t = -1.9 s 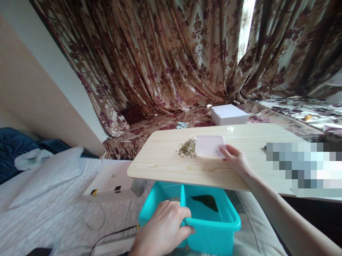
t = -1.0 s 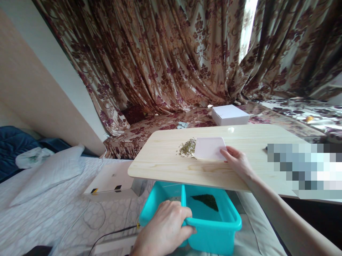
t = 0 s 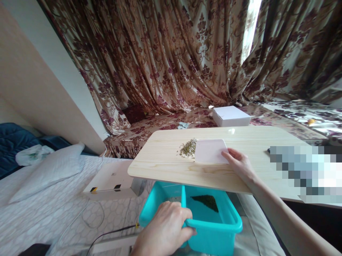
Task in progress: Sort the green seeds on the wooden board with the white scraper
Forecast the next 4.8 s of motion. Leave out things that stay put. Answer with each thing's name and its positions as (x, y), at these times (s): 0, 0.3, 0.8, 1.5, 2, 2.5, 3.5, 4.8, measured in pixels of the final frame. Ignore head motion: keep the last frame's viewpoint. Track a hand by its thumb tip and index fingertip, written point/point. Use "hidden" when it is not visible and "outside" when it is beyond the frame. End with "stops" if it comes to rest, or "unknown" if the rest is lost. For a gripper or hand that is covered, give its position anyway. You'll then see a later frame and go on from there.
white plastic scraper: (211, 151) (211, 152) (210, 151) (209, 150) (208, 151) (210, 152) (211, 152) (200, 156)
teal two-compartment bin: (191, 216) (190, 213) (190, 214) (190, 214) (189, 214) (188, 215) (185, 213) (181, 213)
left hand: (194, 231)/(189, 230) (193, 232)/(189, 227) (193, 232)/(189, 227) (193, 232)/(189, 229) (191, 231)/(188, 230) (190, 231)/(186, 230) (186, 227)/(183, 228) (183, 226)/(179, 229)
right hand: (222, 152)/(218, 151) (222, 152)/(219, 152) (221, 151)/(218, 152) (219, 152)/(216, 152) (219, 153)/(216, 153) (221, 153)/(218, 152) (222, 154)/(220, 154) (209, 158)/(209, 156)

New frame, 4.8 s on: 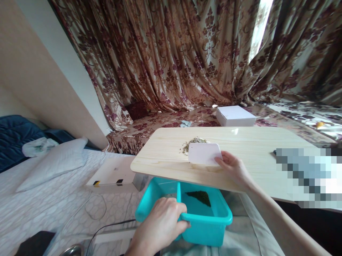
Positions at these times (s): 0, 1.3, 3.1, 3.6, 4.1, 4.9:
white plastic scraper: (205, 154) (211, 150) (216, 150) (209, 148) (211, 151) (209, 148)
teal two-compartment bin: (184, 210) (185, 209) (190, 212) (202, 215) (195, 213) (189, 210)
left hand: (186, 223)/(182, 226) (187, 223)/(183, 224) (194, 227)/(189, 225) (205, 233)/(200, 232) (198, 230)/(193, 229) (191, 223)/(187, 226)
right hand: (214, 157)/(213, 156) (222, 155)/(221, 152) (226, 157)/(226, 156) (221, 153)/(218, 150) stops

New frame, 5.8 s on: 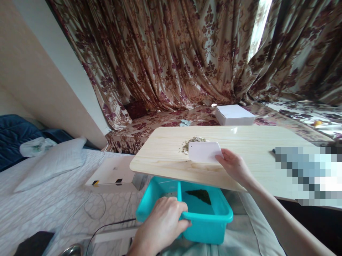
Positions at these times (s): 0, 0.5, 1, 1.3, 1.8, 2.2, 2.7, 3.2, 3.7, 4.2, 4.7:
white plastic scraper: (205, 152) (198, 153) (223, 149) (221, 148) (217, 149) (216, 151) (217, 150) (214, 160) (217, 152) (209, 152) (209, 172)
teal two-compartment bin: (185, 208) (172, 205) (196, 212) (224, 221) (223, 221) (223, 221) (222, 220) (222, 220) stops
left hand: (187, 222)/(182, 224) (176, 215)/(174, 214) (204, 226)/(197, 224) (231, 240)/(224, 236) (229, 238)/(220, 234) (229, 237)/(220, 234) (228, 237)/(220, 234) (227, 235)/(220, 233) (228, 235)/(220, 233) (228, 236)/(220, 232) (225, 235)/(218, 231)
right hand: (216, 156)/(214, 154) (209, 157)/(207, 156) (234, 157)/(233, 154) (231, 153)/(232, 153) (227, 155)/(227, 154) (227, 156)/(226, 155) (228, 157)/(227, 155) (226, 166)/(227, 166) (227, 158)/(228, 158) (219, 157)/(218, 154) (223, 172)/(224, 174)

